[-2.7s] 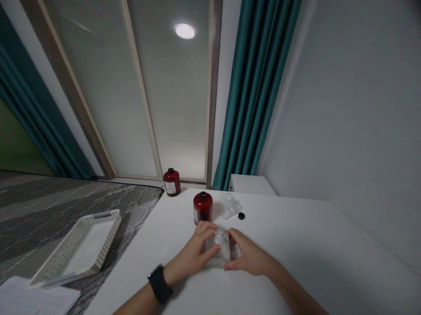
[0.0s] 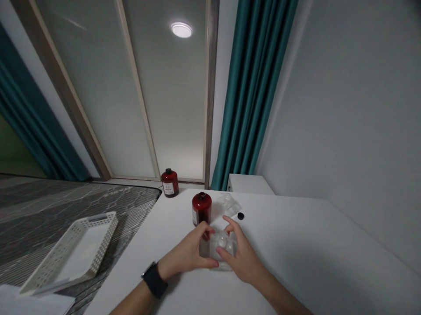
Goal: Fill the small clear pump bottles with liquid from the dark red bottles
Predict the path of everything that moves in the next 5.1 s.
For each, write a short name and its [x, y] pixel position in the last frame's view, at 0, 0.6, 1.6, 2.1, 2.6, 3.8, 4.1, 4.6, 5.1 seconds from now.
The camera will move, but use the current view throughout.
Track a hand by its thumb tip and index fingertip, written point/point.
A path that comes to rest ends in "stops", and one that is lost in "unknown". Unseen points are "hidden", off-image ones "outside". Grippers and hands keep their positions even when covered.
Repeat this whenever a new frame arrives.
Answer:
white pump head with tube: [224, 239] [224, 238] [224, 238] [223, 238] [224, 237] [238, 225] stops
right hand: [222, 249]/[223, 219] [222, 251]/[222, 220] [223, 252]/[222, 220] [225, 249]/[223, 220] [226, 251]/[222, 222] [236, 229]/[237, 214] [239, 226]/[241, 212] [241, 222]/[243, 211] [237, 228]/[241, 209]

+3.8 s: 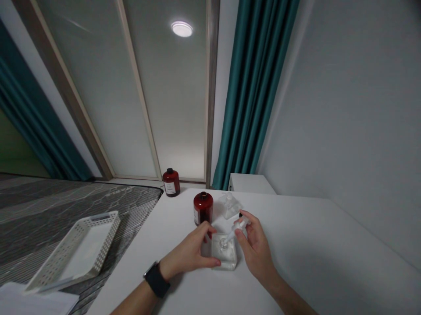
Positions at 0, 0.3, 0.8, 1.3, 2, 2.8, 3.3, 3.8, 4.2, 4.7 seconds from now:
white pump head with tube: [239, 225] [242, 224] [244, 222] [242, 223] [241, 222] [242, 223] [246, 221] [263, 212] [245, 219] [261, 207]
right hand: [237, 229]/[239, 214] [240, 226]/[242, 212] [243, 222]/[244, 210] [238, 228]/[242, 209] [239, 227]/[241, 210] [240, 226]/[244, 209] [245, 221]/[248, 207] [267, 207]/[267, 204] [244, 220]/[246, 208] [261, 207]/[264, 206]

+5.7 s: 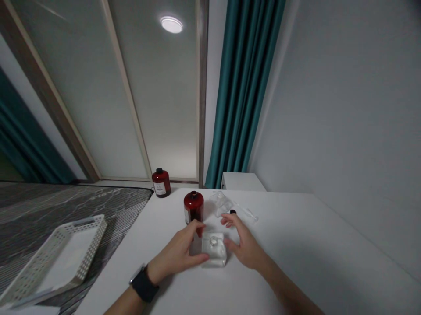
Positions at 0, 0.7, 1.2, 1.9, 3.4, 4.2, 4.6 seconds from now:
small clear square bottle: [214, 249] [214, 247] [225, 230] [224, 228] [228, 232] [227, 229] [227, 226]
dark red bottle without cap: [193, 207] [193, 207] [199, 228] [195, 229] [200, 230] stops
left hand: [205, 252]/[205, 230] [201, 211]/[190, 193] [207, 243]/[202, 213] [197, 244]/[199, 212] [203, 245]/[203, 214] [204, 243]/[200, 214] [202, 245]/[199, 214]
right hand: [225, 237]/[222, 217] [214, 265]/[212, 231] [221, 244]/[225, 216] [219, 239]/[229, 205] [224, 243]/[222, 212] [221, 238]/[218, 208] [221, 236]/[217, 207]

